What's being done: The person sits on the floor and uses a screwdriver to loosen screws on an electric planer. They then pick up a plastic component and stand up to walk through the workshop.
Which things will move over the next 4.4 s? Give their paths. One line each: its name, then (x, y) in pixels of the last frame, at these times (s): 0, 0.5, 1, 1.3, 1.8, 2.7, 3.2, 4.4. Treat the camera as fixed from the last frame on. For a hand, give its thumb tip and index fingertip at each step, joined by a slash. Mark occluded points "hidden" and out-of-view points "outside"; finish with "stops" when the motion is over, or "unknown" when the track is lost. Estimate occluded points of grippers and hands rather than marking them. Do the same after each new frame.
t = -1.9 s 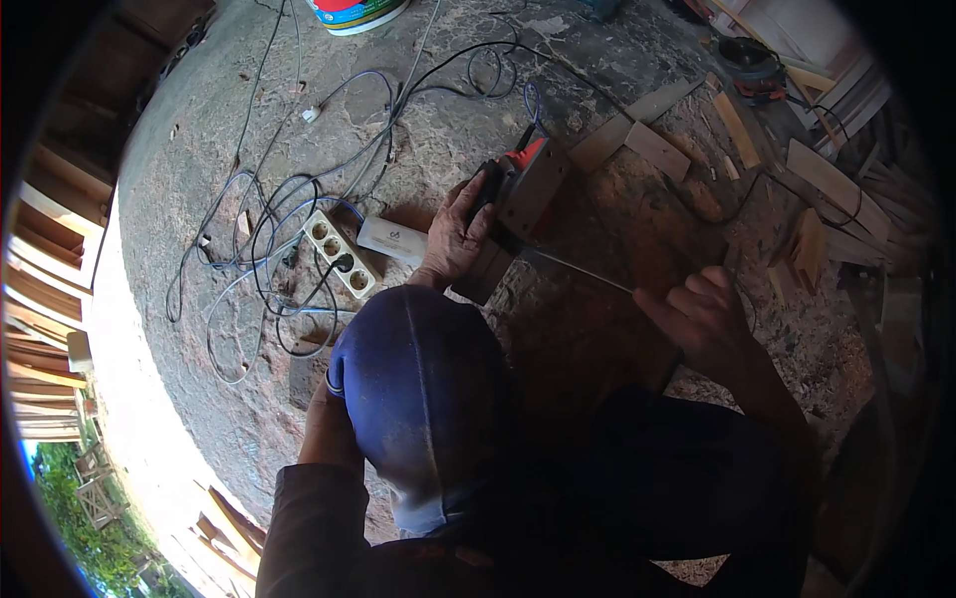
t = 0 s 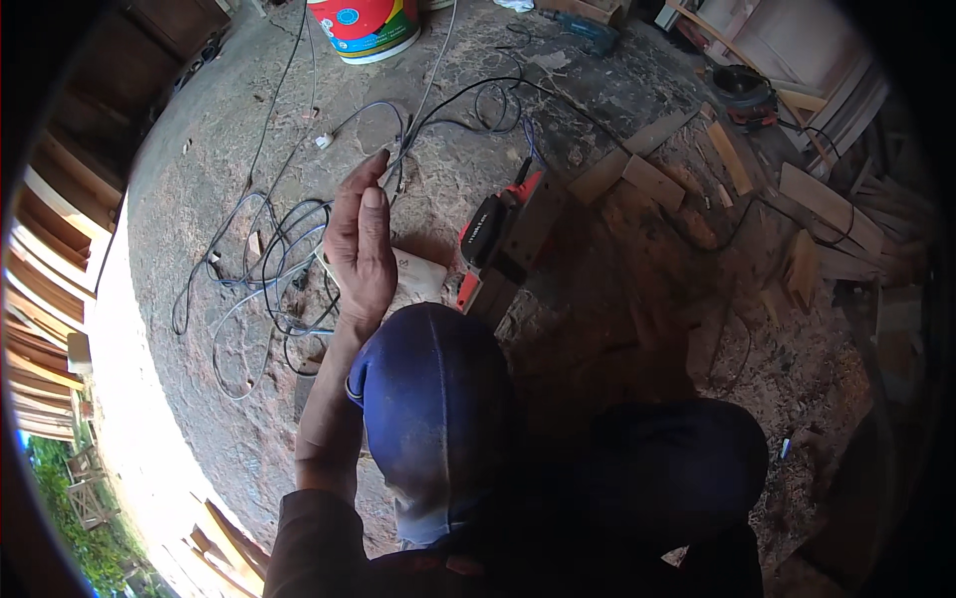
metal-framed eyeglasses: hidden hidden hidden (733, 445) (577, 211) (474, 167) (467, 176) (526, 159)
translucent plastic glasses case: (417, 277) (417, 277) (417, 277) (417, 277) (417, 277) (417, 277) (409, 215) (492, 200)
right hand: (647, 329)/(641, 301) (778, 296)/(782, 234) (755, 294)/(771, 228) (782, 266)/(822, 207) (629, 237)/(591, 190) (490, 172)/(505, 173) (478, 147)/(468, 159) (538, 133)/(528, 138)

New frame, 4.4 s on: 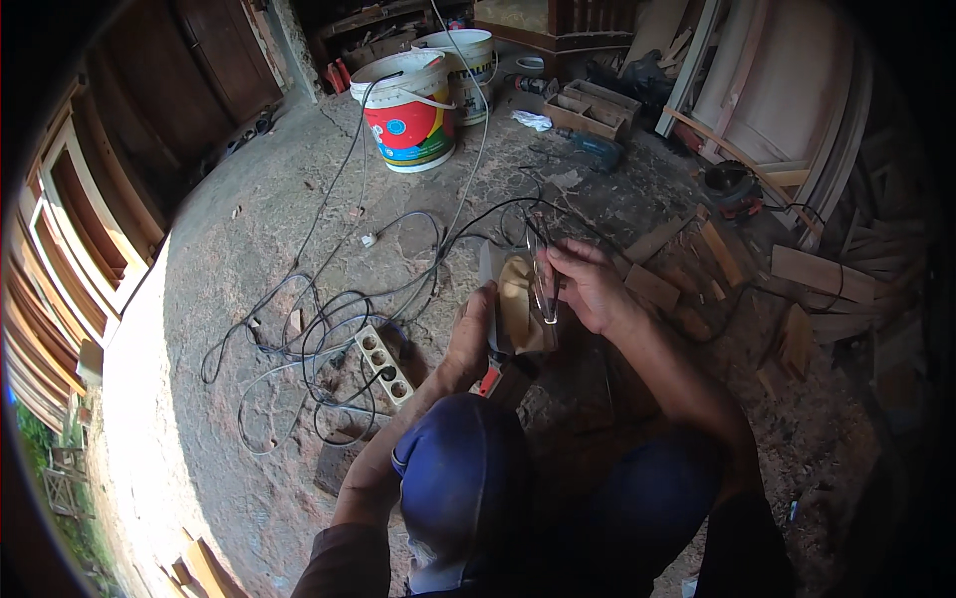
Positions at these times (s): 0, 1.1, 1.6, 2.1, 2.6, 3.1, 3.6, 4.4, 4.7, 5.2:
long T-handle screwdriver: (608, 386) (608, 386) (579, 338) (531, 263) (376, 426) (189, 538) (257, 524) (252, 490) stops
translucent plastic glasses case: (515, 303) (440, 288) (545, 362) (505, 350) (399, 511) (231, 583) (300, 578) (278, 546) (277, 546) (269, 542)
white power strip: (384, 366) (384, 366) (384, 366) (384, 366) (384, 366) (384, 366) (384, 366) (384, 366) (393, 366) (416, 369)
black power plug with cord: (387, 374) (387, 374) (387, 374) (387, 374) (387, 374) (387, 374) (387, 374) (387, 374) (396, 375) (407, 364)
left hand: (491, 286)/(509, 298) (421, 275)/(434, 273) (549, 346)/(545, 335) (488, 321)/(494, 333) (335, 492)/(382, 503) (156, 552)/(222, 544) (235, 543)/(273, 551) (215, 493)/(262, 507) stops
right hand: (550, 253)/(542, 257) (613, 353)/(618, 351) (630, 374)/(633, 366) (564, 300)/(575, 318) (386, 508)/(434, 478) (226, 591)/(230, 586) (429, 359)/(427, 358) (398, 355)/(398, 350) (405, 367)/(409, 355) (413, 360)/(422, 353)

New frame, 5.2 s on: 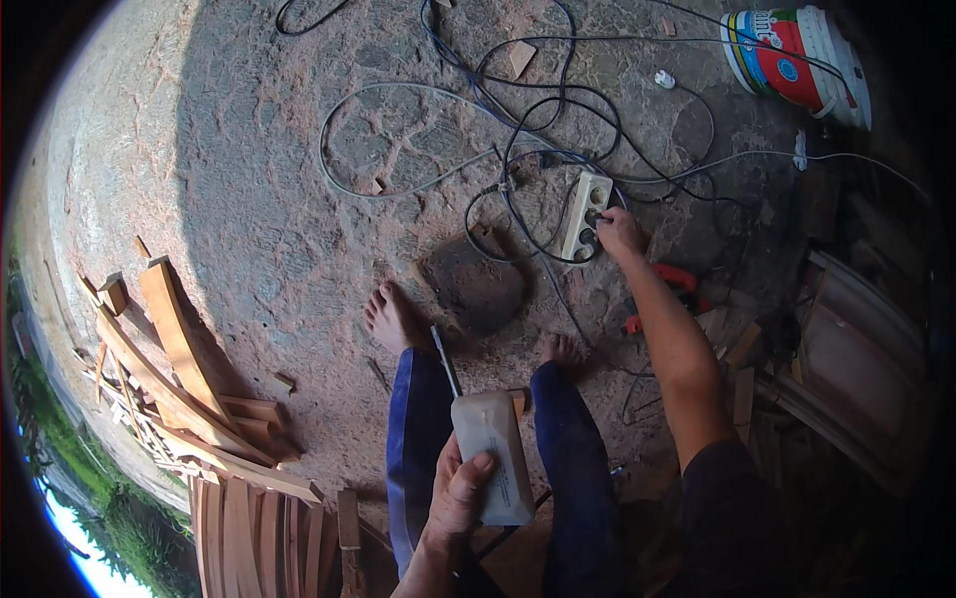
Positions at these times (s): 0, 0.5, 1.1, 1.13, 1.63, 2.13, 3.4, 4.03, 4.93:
long T-handle screwdriver: (453, 381) (437, 371) hidden hidden outside outside hidden hidden hidden

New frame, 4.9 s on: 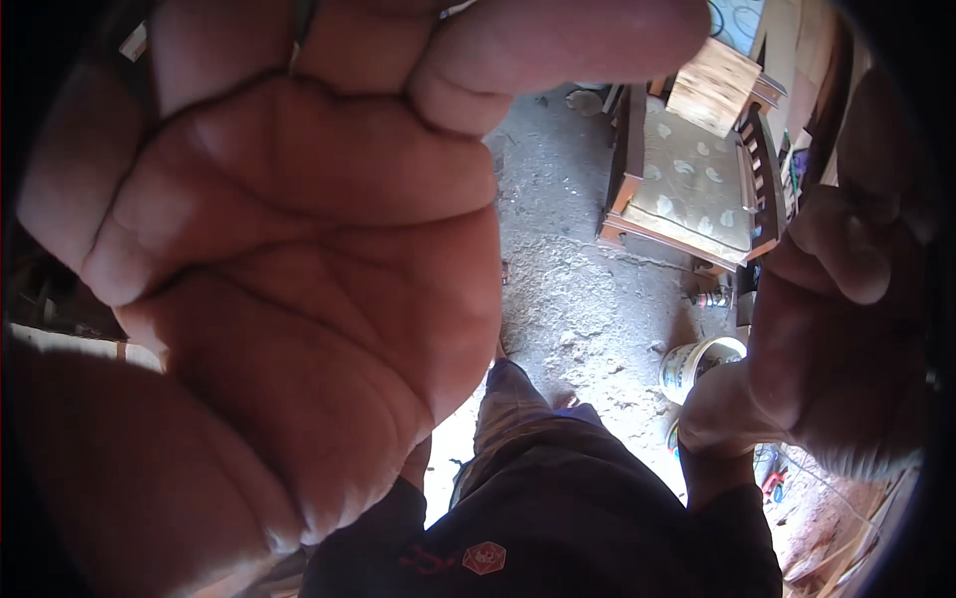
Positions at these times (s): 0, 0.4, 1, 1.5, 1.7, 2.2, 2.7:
left hand: (328, 522)/(307, 430) (708, 513)/(865, 313) (767, 498)/(857, 399) outside outside (541, 434)/(537, 421) (538, 441)/(546, 428)

